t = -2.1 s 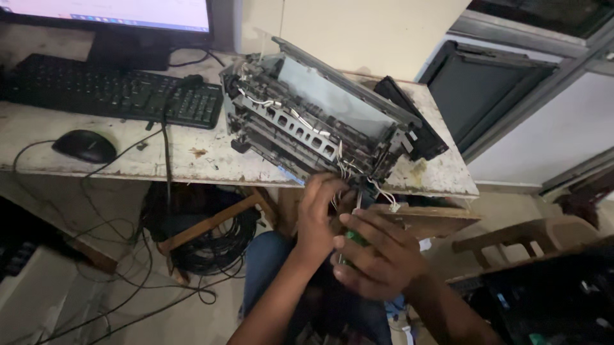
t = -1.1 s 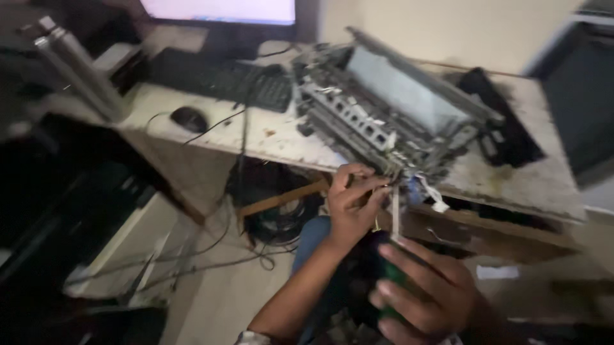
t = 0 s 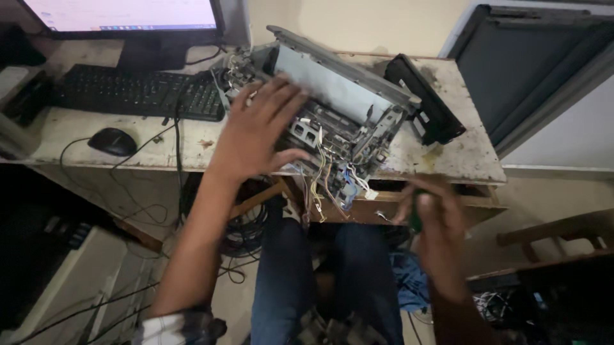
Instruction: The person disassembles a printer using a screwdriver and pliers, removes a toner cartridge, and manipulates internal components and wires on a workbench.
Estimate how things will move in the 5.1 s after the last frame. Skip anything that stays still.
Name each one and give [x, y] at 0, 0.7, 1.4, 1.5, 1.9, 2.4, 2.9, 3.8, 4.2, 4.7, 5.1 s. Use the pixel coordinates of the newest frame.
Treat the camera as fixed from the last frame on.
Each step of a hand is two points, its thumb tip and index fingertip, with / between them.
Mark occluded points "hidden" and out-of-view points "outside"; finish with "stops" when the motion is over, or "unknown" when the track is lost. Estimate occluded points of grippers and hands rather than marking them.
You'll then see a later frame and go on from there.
green-handled screwdriver: [416, 213] [427, 191] [498, 223] [500, 218] [419, 174] [269, 35] [270, 42] [262, 22] [268, 21] [243, 19] [253, 19]
grey printer chassis: [321, 113] [336, 126] [342, 128] [342, 128] [342, 128] [347, 126] [349, 130] [346, 129] [353, 129] [339, 131] [339, 131]
left hand: [309, 153]/[297, 93] [389, 155]/[359, 109] [284, 159]/[255, 128] [269, 165]/[237, 134] [257, 158]/[237, 121] [260, 128]/[270, 93] [255, 131]/[266, 94] [256, 126]/[264, 89] [252, 111]/[263, 83] [259, 71]/[261, 72] [264, 67]/[261, 62]
right hand: [423, 203]/[412, 187] [411, 180]/[414, 180] [546, 204]/[539, 194] [498, 211]/[502, 205] [447, 154]/[431, 145] outside outside outside outside outside outside

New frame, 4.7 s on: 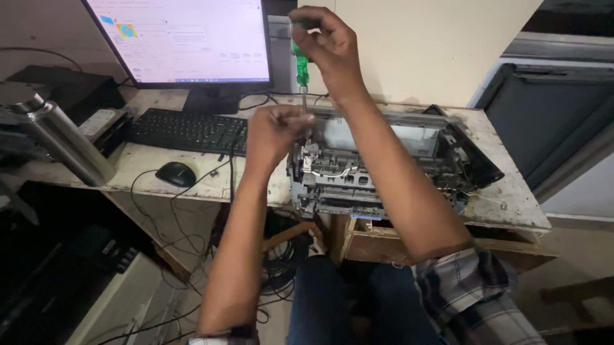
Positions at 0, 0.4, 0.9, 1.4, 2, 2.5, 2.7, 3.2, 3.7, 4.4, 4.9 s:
green-handled screwdriver: [303, 80] [311, 80] [316, 63] [307, 82] [377, 63] [342, 120] [342, 122] [347, 128] [324, 123] [318, 116] [311, 105]
left hand: [309, 117]/[310, 118] [314, 115]/[310, 110] [313, 124]/[312, 119] [310, 126]/[311, 129] [313, 142]/[302, 137] [312, 140]/[310, 140] [310, 124]/[297, 135] [221, 162]/[213, 161] [282, 157]/[296, 156] [301, 160]/[311, 152] [303, 160]/[310, 149]
right hand: [291, 29]/[289, 13] [286, 30]/[291, 21] [289, 33]/[298, 19] [307, 25]/[296, 14] [409, 23]/outside [343, 97]/[358, 72] [348, 106]/[364, 79] [366, 106]/[387, 88] [322, 107]/[333, 80] [313, 106]/[319, 79] [288, 93]/[294, 81]

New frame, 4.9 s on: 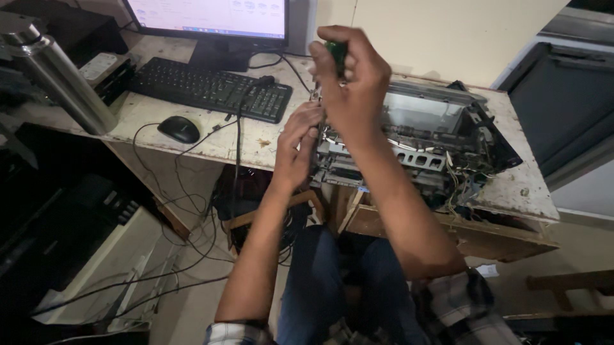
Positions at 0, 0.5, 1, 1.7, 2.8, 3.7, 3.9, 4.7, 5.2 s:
green-handled screwdriver: [332, 65] [340, 81] [321, 82] [323, 86] [324, 77] [336, 77] [344, 79] [444, 178] [566, 268]
left hand: [314, 128]/[324, 116] [318, 125]/[327, 113] [321, 114]/[324, 109] [324, 119]/[327, 108] [317, 123]/[320, 109] [306, 133]/[300, 132] [315, 156]/[312, 153] [305, 151]/[308, 150] [261, 158]/[255, 153]
right hand: [309, 49]/[317, 35] [357, 28]/[340, 41] [320, 36]/[306, 39] [297, 46]/[296, 52] [296, 67]/[306, 42] [322, 58]/[327, 40] [327, 67]/[334, 49] [449, 188]/[459, 175] [547, 253]/[557, 259]

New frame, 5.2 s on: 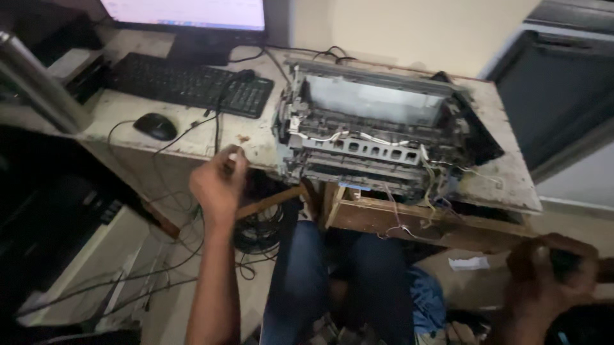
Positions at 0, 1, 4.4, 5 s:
green-handled screwdriver: [558, 261] [488, 177] hidden [436, 128]
grey printer chassis: [369, 129] [370, 123] [353, 131] [351, 131]
black fuser unit with yellow label and wires: [363, 142] [363, 142] [363, 142] [342, 142]
left hand: [242, 151]/[237, 145] [377, 166]/[361, 108] [376, 173]/[359, 114] [341, 170]/[321, 114]
right hand: [539, 245]/[549, 252] [457, 175]/[503, 139] [498, 332]/[511, 260] [367, 179]/[382, 135]

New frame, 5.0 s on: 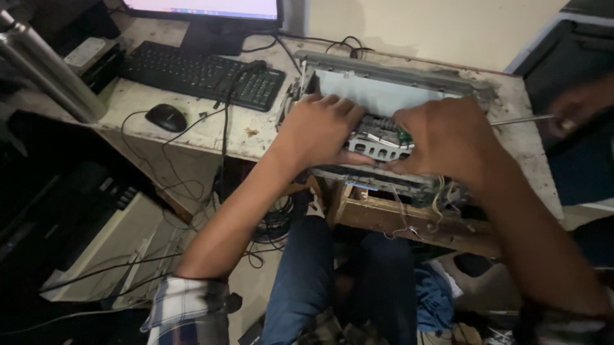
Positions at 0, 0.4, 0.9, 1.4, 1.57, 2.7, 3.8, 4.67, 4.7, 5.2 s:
green-handled screwdriver: [470, 127] [481, 107] [487, 115] [531, 236] [499, 244] [433, 243] [434, 231] [469, 239] [461, 234] [494, 259]
black fuser unit with yellow label and wires: [376, 139] [380, 133] [389, 134] [397, 220] [385, 234] [350, 234] [353, 241] [344, 239] [344, 239] [368, 255]
left hand: [371, 165]/[354, 109] [377, 158]/[352, 115] [387, 159]/[364, 108] [362, 273]/[346, 234] [352, 283]/[345, 232] [358, 255]/[360, 213] [355, 264]/[363, 234] [346, 266]/[349, 223] [348, 267]/[350, 223] [366, 282]/[369, 236]
right hand: [396, 174]/[413, 131] [406, 163]/[411, 127] [416, 165]/[422, 114] [425, 222]/[426, 200] [414, 233]/[406, 217] [411, 228]/[410, 220] [414, 213]/[415, 206] [452, 224]/[456, 209] [444, 221]/[446, 207] [471, 256]/[472, 247]

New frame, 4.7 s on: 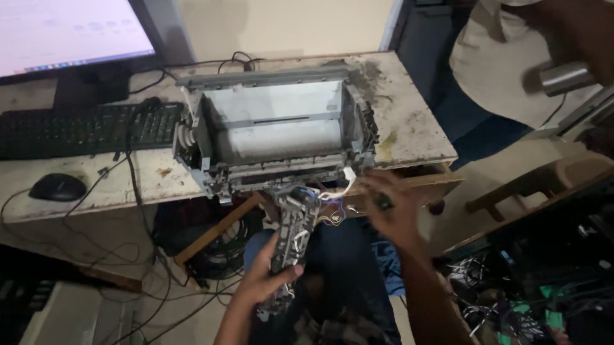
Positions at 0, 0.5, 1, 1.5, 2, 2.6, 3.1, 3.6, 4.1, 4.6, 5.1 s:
green-handled screwdriver: [382, 201] [419, 212] [364, 218] [317, 179] [344, 144] [354, 96] [341, 86] [345, 96] [353, 92] [340, 80] [355, 78]
grey printer chassis: [274, 130] [274, 130] [274, 130] [284, 126] [289, 98] [307, 64] [307, 57] [313, 61] [325, 56] [316, 44] [314, 45]
black fuser unit with yellow label and wires: [290, 246] [317, 252] [202, 250] [173, 263] [192, 250] [201, 258] [216, 171] [218, 161] [226, 151] [245, 136] [268, 145]
left hand: [301, 271]/[291, 228] [323, 277]/[312, 234] [239, 261]/[229, 250] [211, 271]/[200, 250] [223, 263]/[211, 248] [229, 267]/[213, 255] [235, 198]/[216, 167] [228, 189]/[198, 148] [233, 178]/[206, 140] [250, 157]/[243, 110] [271, 163]/[275, 119]
right hand: [366, 195]/[363, 183] [402, 216]/[400, 208] [341, 194]/[342, 192] [292, 182]/[290, 150] [297, 143]/[298, 112] [309, 105]/[314, 72] [321, 92]/[322, 63] [322, 103]/[329, 74] [328, 97]/[337, 65] [319, 87]/[324, 54] [341, 66]/[346, 58]

